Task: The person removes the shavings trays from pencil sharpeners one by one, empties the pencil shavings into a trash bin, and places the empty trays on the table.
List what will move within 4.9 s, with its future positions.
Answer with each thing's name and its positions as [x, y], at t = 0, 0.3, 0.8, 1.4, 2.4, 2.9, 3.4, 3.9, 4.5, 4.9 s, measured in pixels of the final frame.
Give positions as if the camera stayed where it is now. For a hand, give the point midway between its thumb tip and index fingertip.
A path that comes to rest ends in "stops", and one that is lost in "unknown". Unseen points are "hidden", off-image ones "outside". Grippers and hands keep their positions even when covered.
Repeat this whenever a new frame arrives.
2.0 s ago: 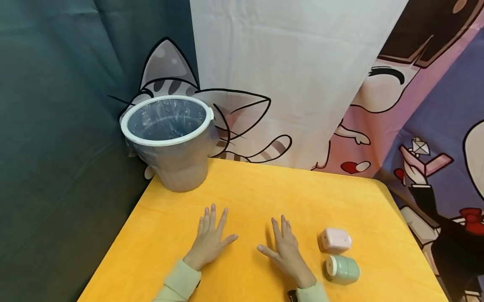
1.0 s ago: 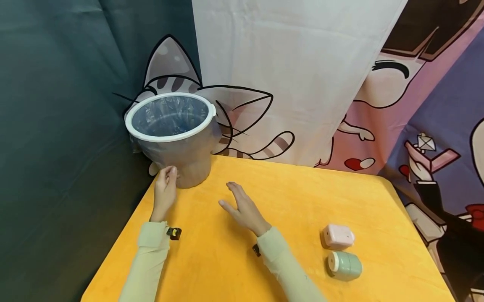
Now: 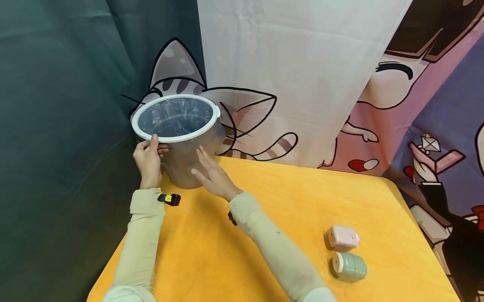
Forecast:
gray trash bin with white rim and plastic liner: [180, 139] [180, 140] [185, 144] [197, 151] [221, 157] [237, 161] [255, 165] [270, 166] [279, 167] [276, 167]
left hand: [152, 137] [154, 138] [157, 143] [170, 152] [192, 160] [209, 165] [226, 167] [245, 169] [254, 173] [251, 173]
right hand: [193, 159] [193, 157] [203, 144] [219, 148] [242, 163] [260, 171] [278, 177] [296, 182] [308, 185] [304, 183]

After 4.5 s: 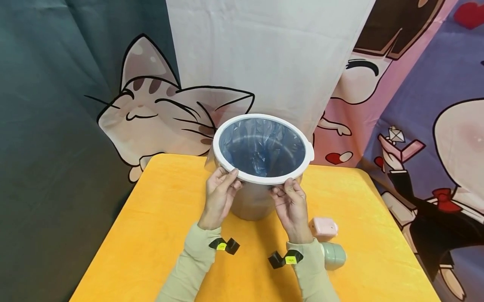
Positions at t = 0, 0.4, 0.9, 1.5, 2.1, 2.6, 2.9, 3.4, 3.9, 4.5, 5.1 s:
left hand: [234, 172] [231, 172] [231, 182] [227, 206] [234, 228] [286, 256] [298, 255] [309, 256] [315, 258] [315, 255] [313, 253]
right hand: [288, 181] [284, 180] [287, 188] [286, 210] [291, 228] [314, 240] [320, 243] [321, 248] [321, 248] [322, 248] [318, 249]

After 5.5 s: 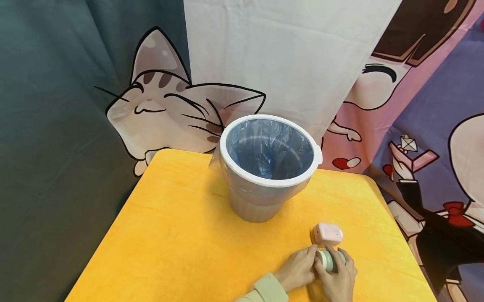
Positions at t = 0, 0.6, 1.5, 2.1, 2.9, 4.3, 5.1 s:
small transparent shavings tray: hidden [314, 263] [311, 266] [307, 264] [293, 259] [260, 238] [246, 231]
left hand: [316, 260] [317, 266] [313, 267] [306, 265] [293, 263] [257, 240] [244, 233]

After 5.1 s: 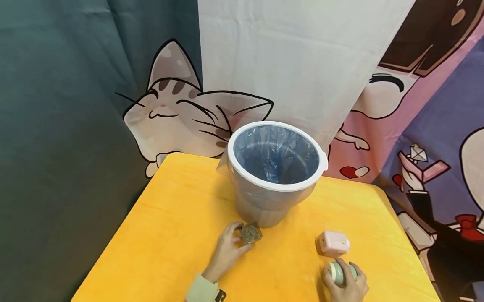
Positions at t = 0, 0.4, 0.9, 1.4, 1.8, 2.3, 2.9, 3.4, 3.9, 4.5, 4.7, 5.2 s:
small transparent shavings tray: [250, 233] [244, 233] [236, 230] [232, 229] [228, 229] [223, 228] [218, 220] [214, 219] [217, 215] [214, 207] [212, 203] [211, 196]
left hand: [248, 236] [242, 235] [234, 233] [229, 232] [225, 232] [220, 230] [214, 223] [210, 222] [214, 218] [209, 210] [207, 205] [206, 199]
right hand: [333, 267] [332, 267] [335, 265] [343, 245] [330, 212] [325, 187] [322, 173] [317, 171] stops

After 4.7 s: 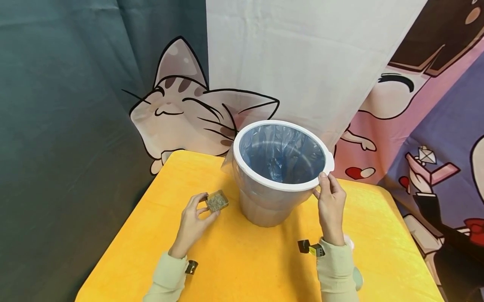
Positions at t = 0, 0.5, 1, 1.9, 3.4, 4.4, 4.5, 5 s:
small transparent shavings tray: [217, 201] [216, 195] [215, 186] [213, 179] [209, 162] [220, 148] [220, 147] [230, 144]
left hand: [212, 203] [211, 198] [210, 189] [207, 182] [203, 165] [213, 148] [215, 146] [225, 144]

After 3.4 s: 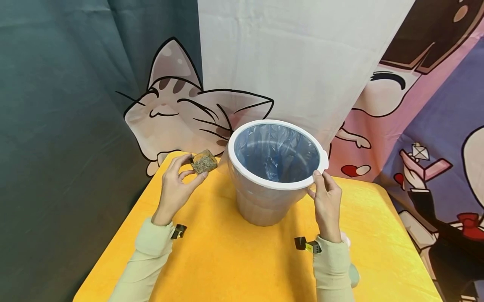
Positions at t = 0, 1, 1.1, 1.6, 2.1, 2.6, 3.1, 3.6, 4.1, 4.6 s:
small transparent shavings tray: [204, 162] [214, 148] [215, 147] [225, 143] [232, 141] [239, 142] [243, 143] stops
left hand: [198, 165] [208, 148] [210, 146] [220, 144] [229, 141] [237, 143] [241, 144] stops

